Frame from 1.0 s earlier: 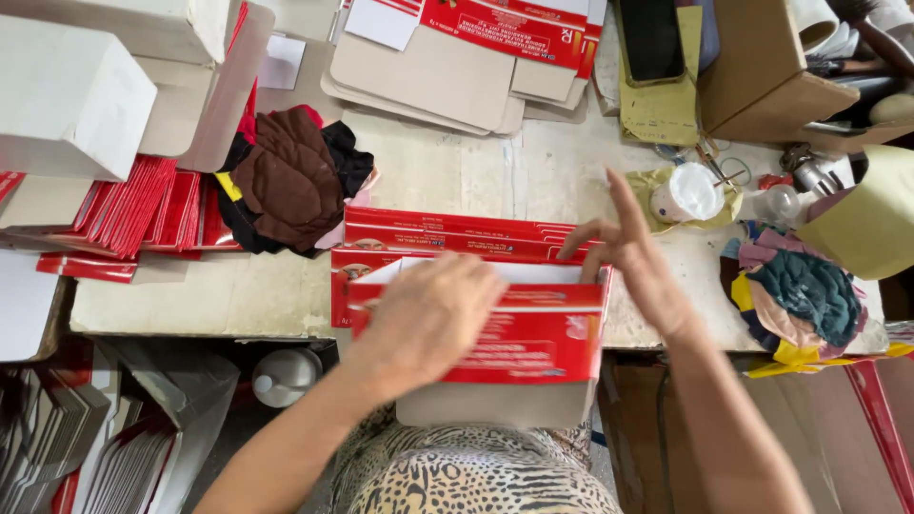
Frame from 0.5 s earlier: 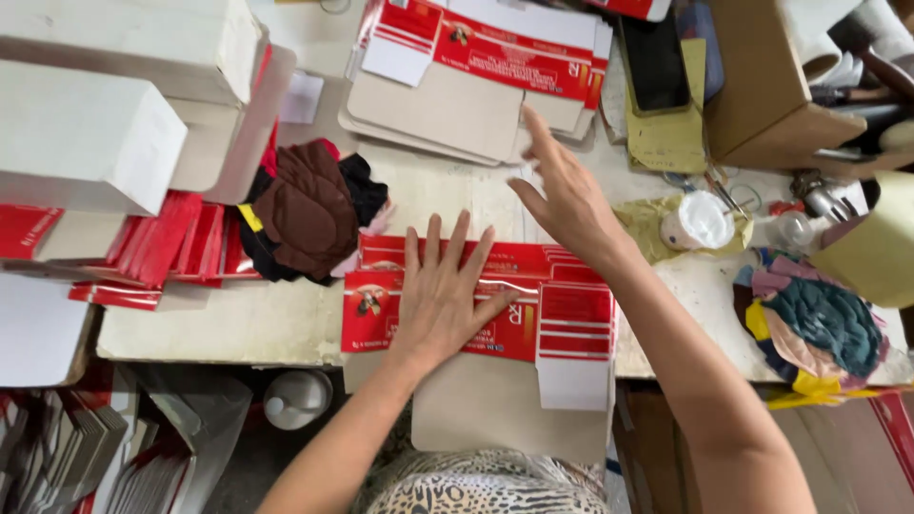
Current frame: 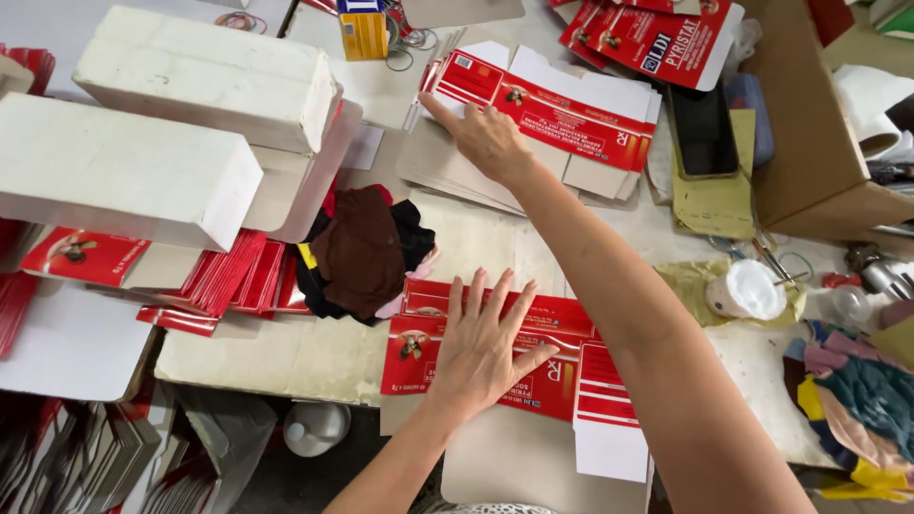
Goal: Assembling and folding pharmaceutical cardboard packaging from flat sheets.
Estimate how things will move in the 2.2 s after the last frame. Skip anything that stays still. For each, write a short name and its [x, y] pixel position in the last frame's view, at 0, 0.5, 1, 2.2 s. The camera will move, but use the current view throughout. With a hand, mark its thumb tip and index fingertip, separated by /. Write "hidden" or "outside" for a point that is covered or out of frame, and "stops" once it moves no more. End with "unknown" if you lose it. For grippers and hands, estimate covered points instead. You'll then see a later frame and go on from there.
red and white medicine carton: [536, 128] [543, 322] [642, 375] [523, 384]
left hand: [557, 350]/[529, 281] [553, 362]/[530, 306] [452, 298]/[445, 254] [370, 313]/[418, 286]
right hand: [466, 124]/[433, 77] [523, 350]/[487, 288] [812, 340]/outside [619, 362]/[694, 301]

